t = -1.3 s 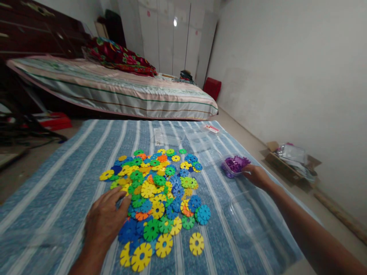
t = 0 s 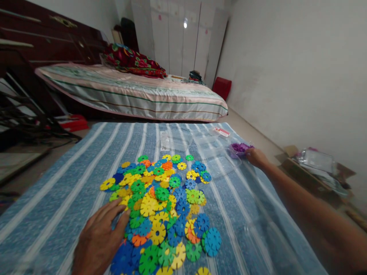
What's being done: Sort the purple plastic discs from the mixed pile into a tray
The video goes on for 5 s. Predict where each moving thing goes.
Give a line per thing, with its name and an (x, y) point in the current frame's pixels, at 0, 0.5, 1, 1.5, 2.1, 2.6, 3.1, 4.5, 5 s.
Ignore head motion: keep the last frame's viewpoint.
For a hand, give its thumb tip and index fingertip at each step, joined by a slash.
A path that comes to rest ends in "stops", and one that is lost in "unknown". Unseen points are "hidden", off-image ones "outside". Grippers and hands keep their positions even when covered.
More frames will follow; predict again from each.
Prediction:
empty clear plastic tray: (218, 164) (218, 164) (217, 162) (225, 175) (230, 182) (226, 185) stops
empty clear plastic tray: (207, 144) (207, 144) (207, 144) (207, 144) (207, 144) (207, 144) (207, 144) (200, 142) (208, 152)
right hand: (247, 156)/(244, 156) (232, 156)/(230, 152) (216, 157)/(211, 152) (223, 166)/(221, 165) (227, 176)/(227, 172) (269, 219)/(263, 212) (259, 200)/(255, 199) (205, 142)/(202, 139) unknown

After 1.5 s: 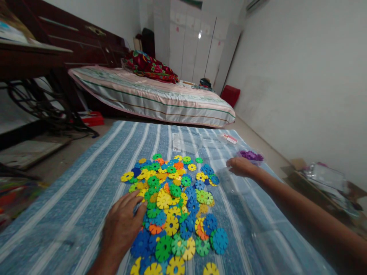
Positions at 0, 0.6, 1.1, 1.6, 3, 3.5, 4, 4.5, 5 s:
empty clear plastic tray: (232, 180) (237, 187) (234, 188) stops
empty clear plastic tray: (213, 146) (213, 146) (213, 146) (213, 146) (209, 146) (217, 156) (225, 168) stops
empty clear plastic tray: (194, 145) (194, 145) (194, 145) (194, 145) (194, 145) (194, 145) (194, 145) (198, 151) (208, 151)
right hand: (231, 170)/(229, 170) (235, 180)/(235, 177) (276, 225)/(270, 218) (266, 206)/(262, 205) (215, 146)/(211, 143) unknown

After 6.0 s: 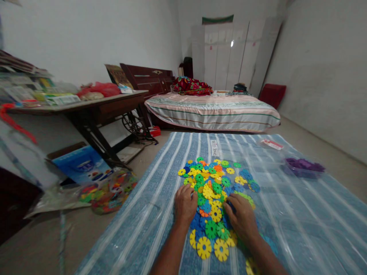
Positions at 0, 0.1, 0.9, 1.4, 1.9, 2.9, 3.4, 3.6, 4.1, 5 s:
left hand: (193, 192)/(195, 192) (194, 192)/(196, 193) (196, 192)/(199, 193) (197, 190)/(198, 191) (197, 190)/(198, 191) (195, 190)/(197, 190) (191, 176)/(189, 173) (191, 169)/(185, 167) (203, 177)/(201, 178) (209, 172)/(207, 172)

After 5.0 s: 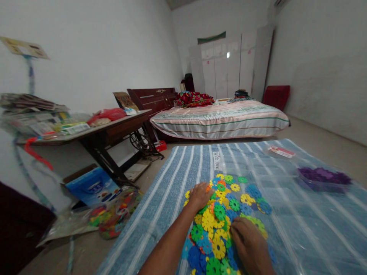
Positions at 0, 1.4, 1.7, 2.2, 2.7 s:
empty clear plastic tray: (142, 252) (139, 233) (186, 174) (203, 167) (200, 165)
left hand: (213, 190)/(210, 190) (150, 237)/(153, 243) (190, 178)/(193, 180) (204, 175)/(207, 176) (199, 178)/(199, 174)

